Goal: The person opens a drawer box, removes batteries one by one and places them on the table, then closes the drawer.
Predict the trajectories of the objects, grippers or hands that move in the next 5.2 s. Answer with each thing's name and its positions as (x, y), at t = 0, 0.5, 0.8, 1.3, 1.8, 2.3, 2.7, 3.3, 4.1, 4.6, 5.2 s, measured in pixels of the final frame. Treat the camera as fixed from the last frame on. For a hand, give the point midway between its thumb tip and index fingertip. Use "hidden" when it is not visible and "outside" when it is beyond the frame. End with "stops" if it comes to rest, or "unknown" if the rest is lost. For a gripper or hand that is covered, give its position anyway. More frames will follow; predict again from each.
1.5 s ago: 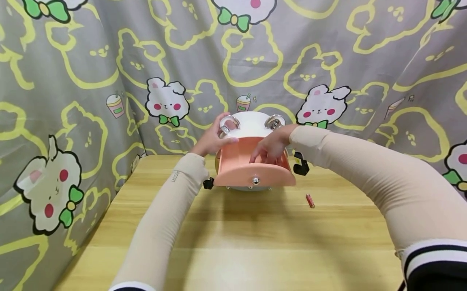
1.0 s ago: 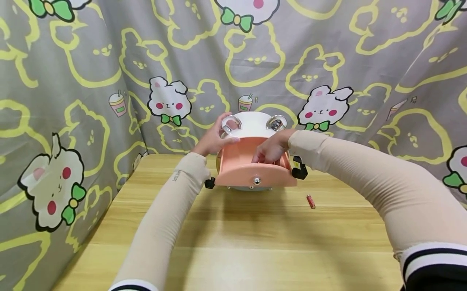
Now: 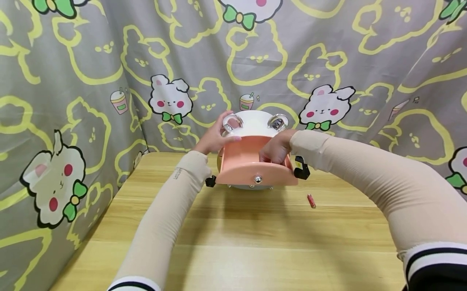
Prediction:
black battery: hidden hidden hidden hidden hidden hidden hidden (270, 155) (271, 150) (278, 148) (290, 145)
right hand: (278, 176) (281, 179) (280, 179) (276, 177) (280, 171) (277, 167) (276, 165) (269, 157) (272, 153) (278, 151) (290, 148)

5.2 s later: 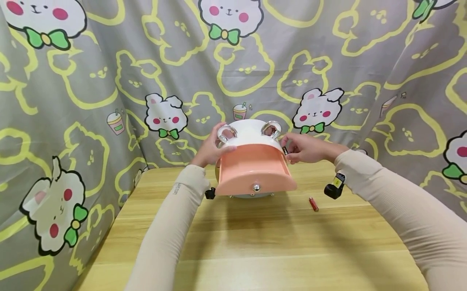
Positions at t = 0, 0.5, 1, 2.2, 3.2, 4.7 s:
black battery: (285, 150) (295, 153) (302, 157) (313, 175) (316, 189) (317, 200)
right hand: (285, 153) (296, 155) (304, 160) (315, 178) (317, 193) (317, 203)

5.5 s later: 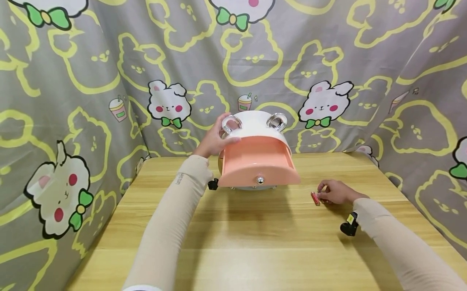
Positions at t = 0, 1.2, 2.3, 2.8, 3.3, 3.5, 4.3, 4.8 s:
right hand: (319, 195) (315, 192) (291, 205) (281, 214) (265, 194) (262, 190) (258, 180) (258, 171)

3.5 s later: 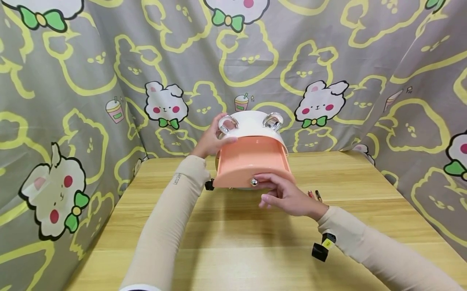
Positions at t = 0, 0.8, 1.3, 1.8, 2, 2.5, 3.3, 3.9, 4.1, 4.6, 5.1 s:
pink drawer: (253, 165) (254, 162) (254, 159) (252, 154) (251, 152) stops
right hand: (258, 189) (254, 179) (255, 170) (253, 159) (253, 157) (253, 155) (252, 152) (252, 166) (250, 170) (250, 170) (251, 174)

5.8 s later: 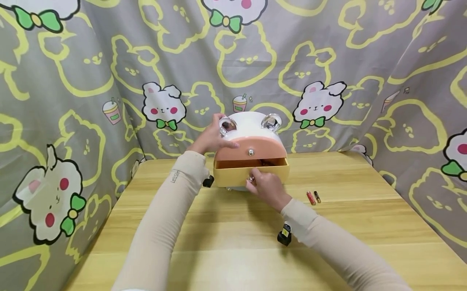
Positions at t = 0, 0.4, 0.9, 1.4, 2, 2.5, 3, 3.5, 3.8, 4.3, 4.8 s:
yellow drawer: (251, 172) (252, 174) (253, 175) (253, 176) (254, 178) (254, 179) (254, 179) (255, 180) (255, 181) stops
right hand: (251, 180) (252, 182) (253, 185) (253, 188) (254, 192) (254, 193) (255, 194) (256, 195) (255, 196) (255, 199) (255, 202)

